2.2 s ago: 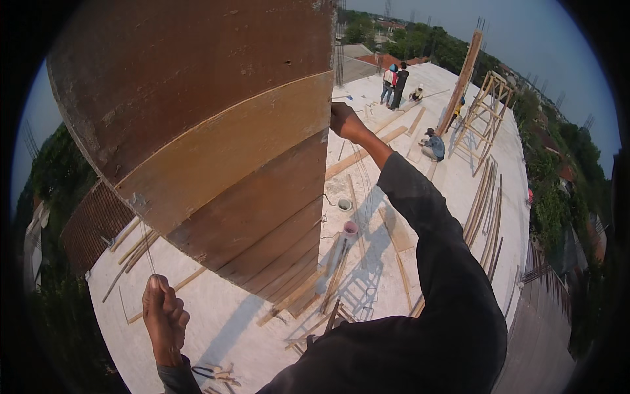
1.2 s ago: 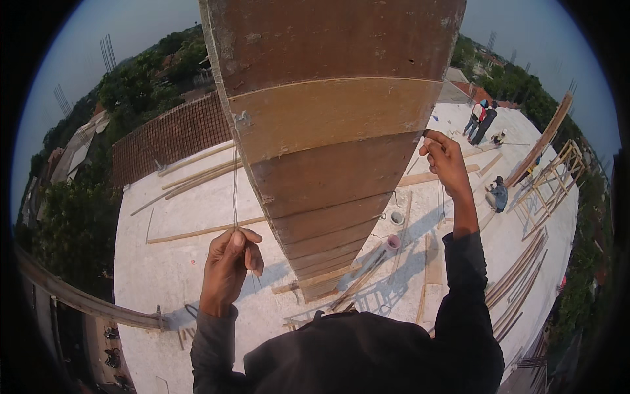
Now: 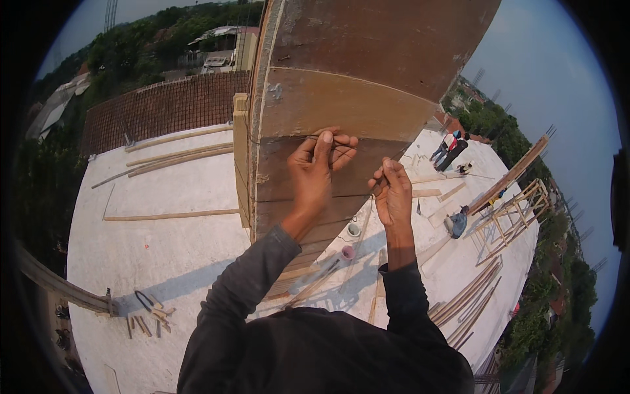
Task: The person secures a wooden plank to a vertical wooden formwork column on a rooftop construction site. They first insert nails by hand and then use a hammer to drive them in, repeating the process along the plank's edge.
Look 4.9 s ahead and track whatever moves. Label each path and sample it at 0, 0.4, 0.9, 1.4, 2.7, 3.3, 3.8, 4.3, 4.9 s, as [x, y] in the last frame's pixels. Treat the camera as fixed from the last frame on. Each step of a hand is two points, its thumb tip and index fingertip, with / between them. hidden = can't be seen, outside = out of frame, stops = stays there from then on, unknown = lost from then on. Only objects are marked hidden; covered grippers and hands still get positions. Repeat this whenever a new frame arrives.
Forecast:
thin metal tie wire: [290, 136] [279, 152] [261, 253] [322, 147] [382, 136] [390, 135] [392, 135] [386, 136] [379, 135]
left hand: [328, 130]/[339, 129] [309, 156]/[321, 158] [297, 301]/[306, 297] [398, 151]/[401, 154] [392, 132]/[391, 140] [389, 132]/[389, 137] [392, 132]/[392, 138] stops
right hand: [388, 162]/[387, 162] [414, 169]/[409, 166] [417, 129]/[417, 130] [410, 139]/[406, 136] [392, 144]/[399, 137] [400, 142]/[393, 139] stops

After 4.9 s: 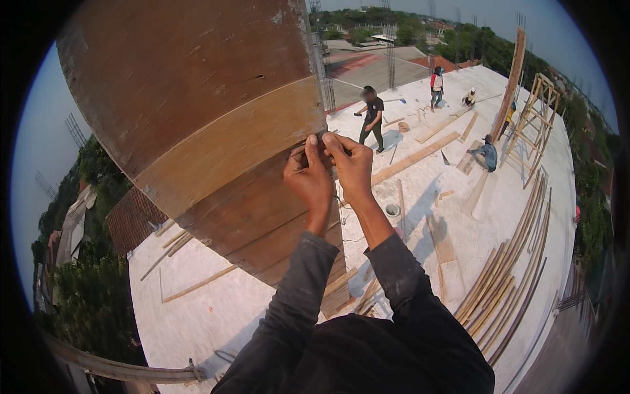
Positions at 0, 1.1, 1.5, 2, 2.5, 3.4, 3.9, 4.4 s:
thin metal tie wire: [300, 146] [275, 167] [263, 175] [242, 180] [240, 181] [212, 201] [234, 238] [241, 239]
left hand: [312, 136]/[318, 141] [336, 141]/[335, 155] [182, 212]/[187, 212] [181, 165]/[186, 164] [186, 165]/[188, 167] [167, 191]/[183, 182] [173, 208]/[185, 205] [171, 212]/[179, 202]
right hand: [326, 136]/[325, 136] [348, 124]/[345, 122] [357, 119]/[356, 118] [361, 115]/[361, 117] [359, 116]/[360, 118] [356, 123]/[353, 121] [358, 119]/[352, 119] [368, 125]/[360, 124]

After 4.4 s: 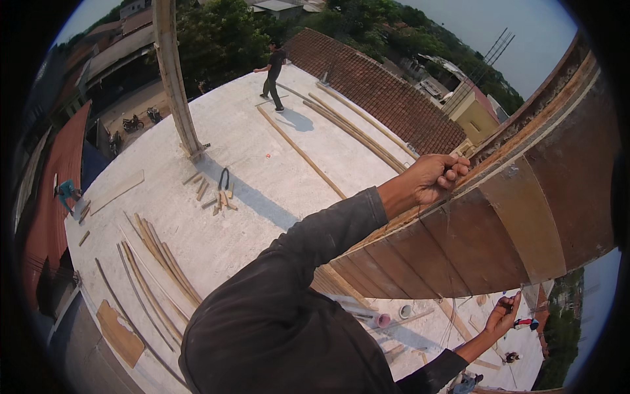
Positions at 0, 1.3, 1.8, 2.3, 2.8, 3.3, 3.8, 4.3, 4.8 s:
thin metal tie wire: [421, 219] [448, 203] [484, 197] [509, 255] [513, 269] stops
left hand: [451, 154]/[464, 163] [483, 196]/[497, 205] [500, 213]/[510, 222] [511, 230]/[517, 231] [513, 247]/[518, 243] [513, 246]/[517, 241] [512, 264]/[515, 259] [520, 259]/[515, 259] [517, 263]/[512, 263]
right hand: [519, 297]/[519, 291] [512, 274]/[514, 266] [517, 293]/[516, 287] [512, 285]/[511, 285] [514, 281]/[513, 279] [520, 276]/[517, 272] stops

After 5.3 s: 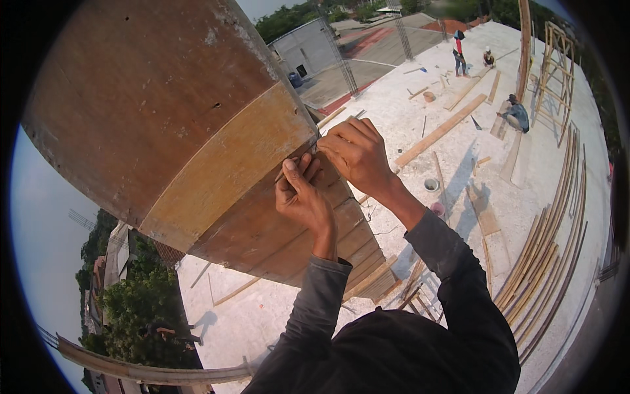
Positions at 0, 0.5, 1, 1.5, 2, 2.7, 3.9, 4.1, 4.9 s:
thin metal tie wire: [303, 154] [304, 151] [306, 147] [301, 149] [301, 148] [300, 147] [252, 182] [238, 199] [241, 203]
left hand: [287, 162]/[298, 159] [287, 161]/[298, 160] [298, 153]/[311, 156] [314, 142]/[321, 151] [314, 140]/[320, 149] [310, 144]/[311, 150] [314, 132]/[305, 136] [319, 131]/[300, 127] [145, 266]/[145, 262]
right hand: [326, 149]/[325, 143] [323, 144]/[327, 134] [324, 145]/[325, 138] [326, 143]/[326, 138] [330, 141]/[325, 135] [327, 136]/[321, 132] [329, 147]/[328, 145] [323, 145]/[324, 144] [330, 128]/[335, 140]

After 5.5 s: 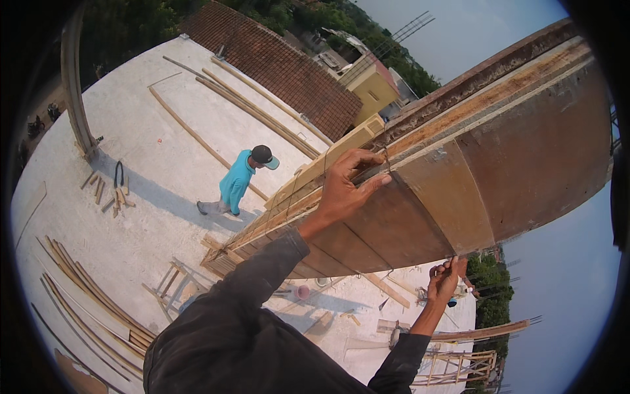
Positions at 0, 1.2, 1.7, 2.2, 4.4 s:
left hand: [386, 178]/[379, 159] [394, 183]/[381, 153] [382, 174]/[371, 135] [394, 183]/[373, 136] unknown
right hand: [457, 258]/[453, 259] [453, 262]/[449, 264] [449, 256]/[444, 259] [410, 283]/[397, 283] [217, 309]/[219, 303]

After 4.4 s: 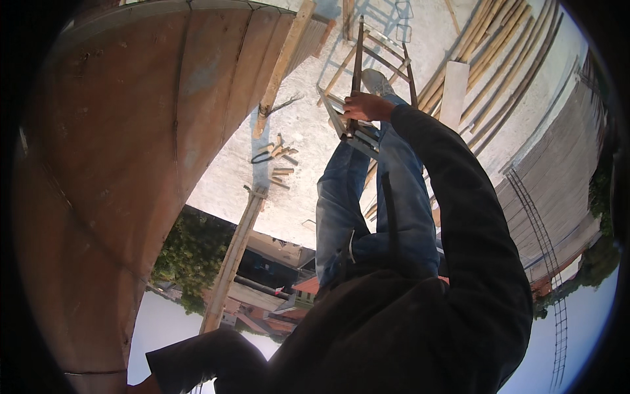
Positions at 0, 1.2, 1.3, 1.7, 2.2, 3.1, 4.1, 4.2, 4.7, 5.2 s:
black-handled pincers: [352, 126] [240, 305] [206, 318] hidden hidden hidden hidden hidden hidden hidden
right hand: [355, 119]/[346, 116] [264, 326]/[274, 303] [251, 341]/[268, 313] unknown

